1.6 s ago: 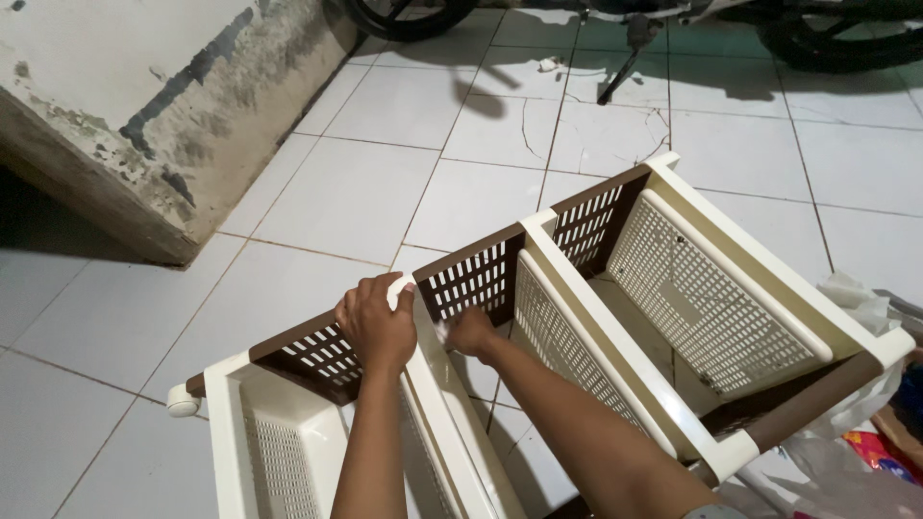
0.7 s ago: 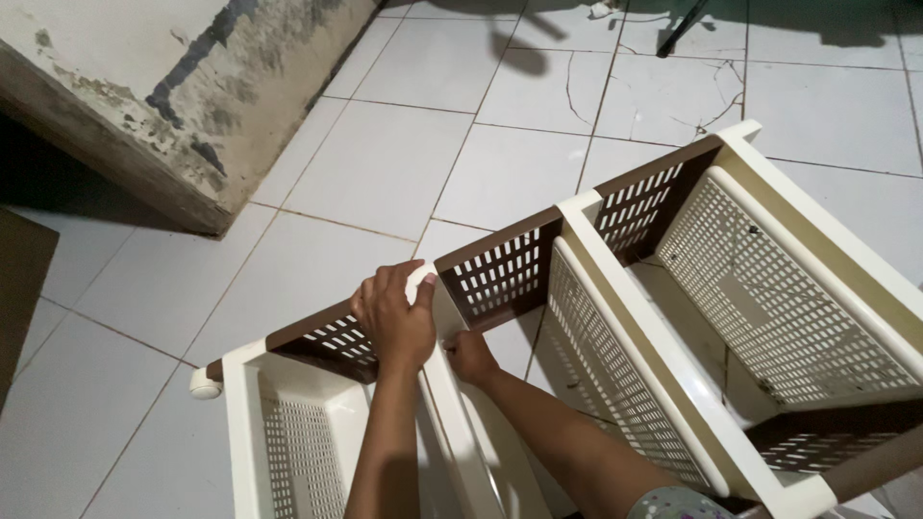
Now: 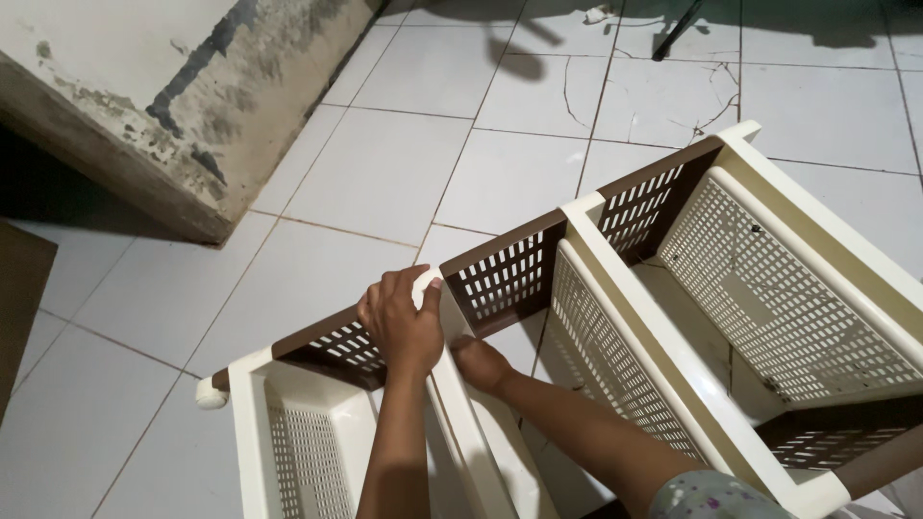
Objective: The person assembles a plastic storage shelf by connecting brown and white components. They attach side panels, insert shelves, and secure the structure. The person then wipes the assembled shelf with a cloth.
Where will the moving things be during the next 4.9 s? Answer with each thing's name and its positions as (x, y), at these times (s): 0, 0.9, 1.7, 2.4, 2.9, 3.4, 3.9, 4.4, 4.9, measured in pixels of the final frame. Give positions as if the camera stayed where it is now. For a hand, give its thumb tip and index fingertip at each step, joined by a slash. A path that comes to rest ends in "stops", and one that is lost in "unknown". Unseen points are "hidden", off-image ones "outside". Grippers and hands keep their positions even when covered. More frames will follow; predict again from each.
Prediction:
right hand: (456, 358)/(452, 357) (454, 360)/(457, 358) (483, 356)/(485, 353) (453, 361)/(457, 352) (437, 331)/(432, 336) (463, 385)/(462, 391) (445, 367)/(449, 369) (468, 354)/(464, 355) (470, 387)/(470, 384)

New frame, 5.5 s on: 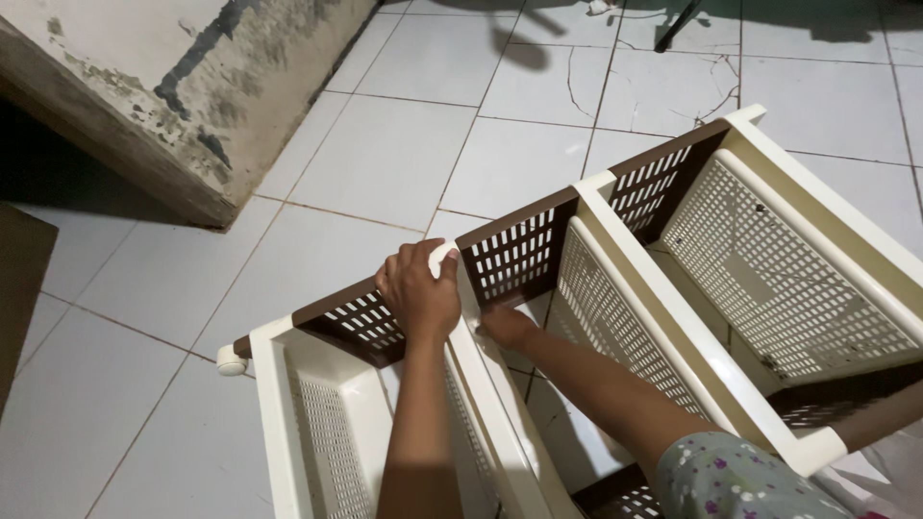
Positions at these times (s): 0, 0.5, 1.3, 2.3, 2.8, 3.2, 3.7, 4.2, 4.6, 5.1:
brown and cream plastic storage shelf: (565, 349) (563, 351) (559, 330) (619, 328) (614, 326) (595, 322) (565, 236) (503, 176) (441, 161) (420, 164)
crumpled white tissue: (480, 330) (509, 334) (627, 348) hidden hidden hidden hidden hidden hidden hidden
left hand: (456, 253)/(441, 245) (456, 256)/(442, 248) (467, 248)/(450, 238) (820, 356)/(810, 320) (485, 245)/(464, 241) (461, 241)/(456, 244) (355, 172)/(345, 171) (237, 183)/(233, 195) (216, 253)/(209, 261) (270, 324)/(267, 336)
right hand: (481, 334)/(485, 329) (502, 368)/(505, 364) (586, 327)/(584, 328) (890, 416)/(886, 401) (785, 365)/(830, 369) (769, 393)/(790, 375) (839, 227)/(880, 189) (883, 29)/outside outside (743, 34)/outside

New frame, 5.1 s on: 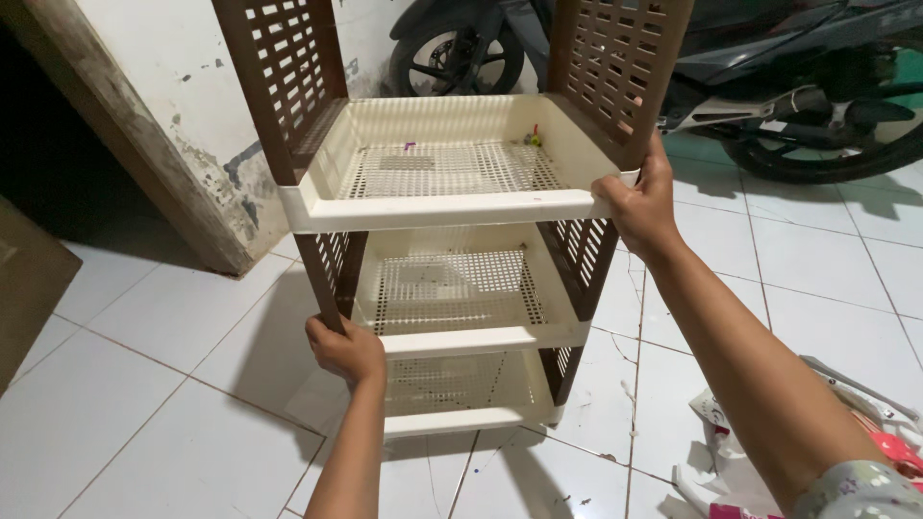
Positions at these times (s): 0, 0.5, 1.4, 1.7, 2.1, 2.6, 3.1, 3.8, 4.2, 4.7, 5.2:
brown and cream plastic storage shelf: (454, 223) (454, 236) (464, 259) (473, 257) (521, 273) (521, 273) (521, 273) (521, 273) (521, 273) (521, 273) (474, 249)
white tissue sheet: hidden hidden hidden hidden hidden hidden hidden (875, 513) (896, 404) (676, 319) hidden
pink and white tissue pack: (736, 502) (736, 502) (736, 502) (736, 502) (736, 502) outside outside outside outside stops
left hand: (335, 311)/(331, 319) (349, 333)/(347, 341) (388, 362)/(365, 356) (444, 359)/(383, 346) (649, 410)/(660, 377) outside (793, 505)/(802, 498) (799, 488)/(819, 475) (871, 424)/(861, 367) (589, 356)/(569, 324) (472, 374)/(479, 358)
right hand: (600, 182)/(617, 113) (600, 198)/(621, 122) (612, 224)/(632, 157) (628, 233)/(654, 169) (824, 406)/(823, 400) outside outside outside/(910, 486) outside (682, 328)/(668, 296) (625, 273)/(629, 261)

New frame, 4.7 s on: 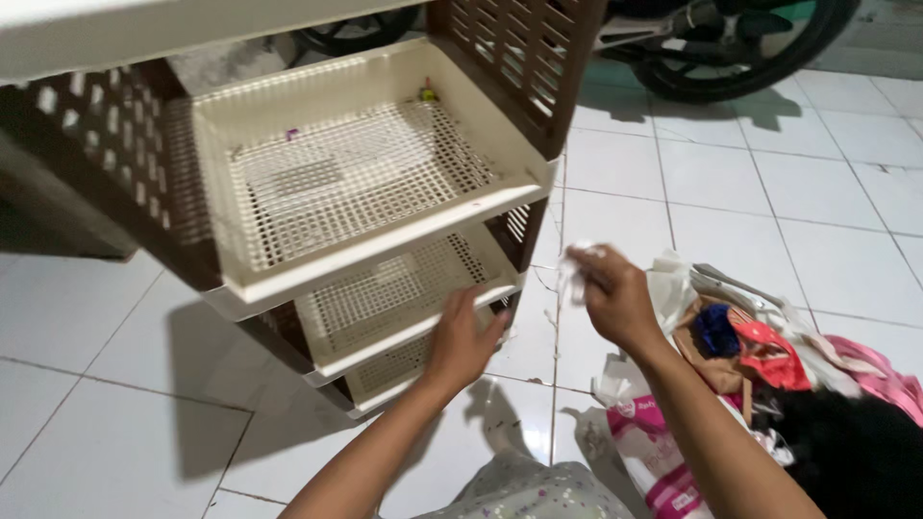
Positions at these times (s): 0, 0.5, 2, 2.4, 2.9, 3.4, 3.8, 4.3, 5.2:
brown and cream plastic storage shelf: (368, 223) (370, 218) (375, 270) (377, 265) (377, 260) (380, 259) (377, 261) (374, 254) (374, 249)
white tissue sheet: (578, 271) hidden (532, 293) (526, 290) (520, 287) (530, 248) hidden hidden hidden
left hand: (500, 317)/(478, 287) (389, 348)/(394, 330) (394, 377)/(401, 361) (398, 376)/(404, 358) (396, 374)/(401, 361) (406, 375)/(407, 364) (404, 369)/(407, 364) (403, 367)/(405, 364) (398, 366)/(400, 365)
right hand: (584, 279)/(570, 248) (528, 228)/(531, 215) (544, 317)/(539, 304) (523, 293)/(521, 295) (529, 306)/(524, 306) (523, 290)/(525, 284) (486, 246)/(486, 252) (498, 257)/(499, 258) (465, 228)/(470, 222)

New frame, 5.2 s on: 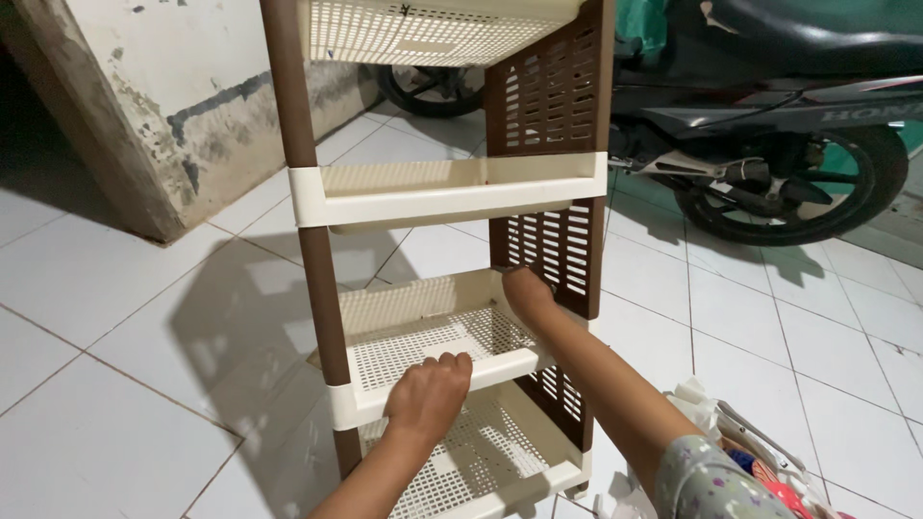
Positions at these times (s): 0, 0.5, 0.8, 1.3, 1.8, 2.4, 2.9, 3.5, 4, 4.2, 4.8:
brown and cream plastic storage shelf: (454, 267) (455, 264) (460, 261) (473, 263) (466, 266) (455, 270) stops
white tissue sheet: hidden hidden (486, 270) hidden hidden hidden hidden hidden hidden hidden (562, 237)
right hand: (517, 281)/(521, 278) (516, 282)/(521, 278) (503, 267)/(499, 269) (475, 274)/(478, 277) (474, 295)/(465, 293) (521, 320)/(520, 321) (546, 301)/(544, 305) (548, 307)/(548, 314) (561, 307)/(565, 312) (573, 259)/(579, 254) (555, 271)/(563, 273)

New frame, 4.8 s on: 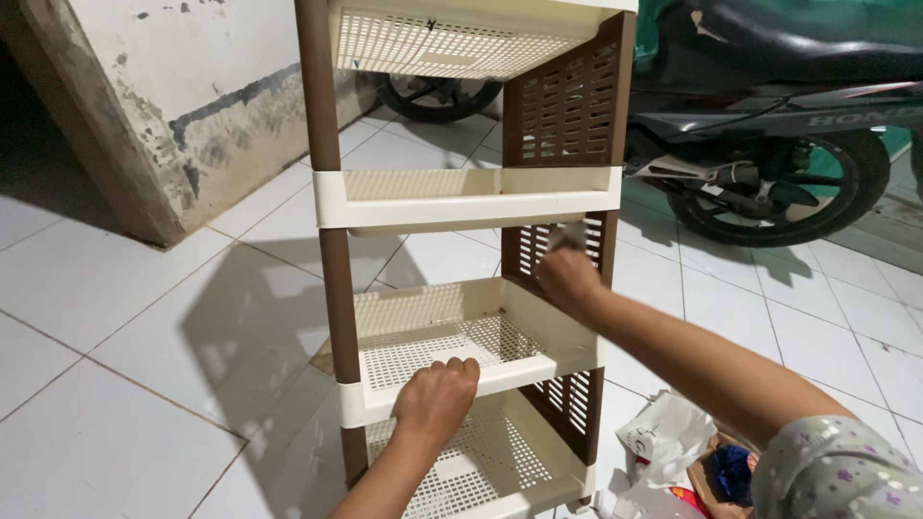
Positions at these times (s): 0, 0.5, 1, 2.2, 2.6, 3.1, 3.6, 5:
white tissue sheet: (565, 236) (541, 250) (498, 243) (493, 244) hidden hidden hidden (441, 246)
right hand: (559, 270)/(566, 272) (558, 251)/(555, 243) (510, 243)/(508, 236) (489, 246)/(499, 235) (548, 230)/(544, 231) (515, 241)/(523, 238) (490, 225)/(495, 216) (441, 240)/(437, 237)

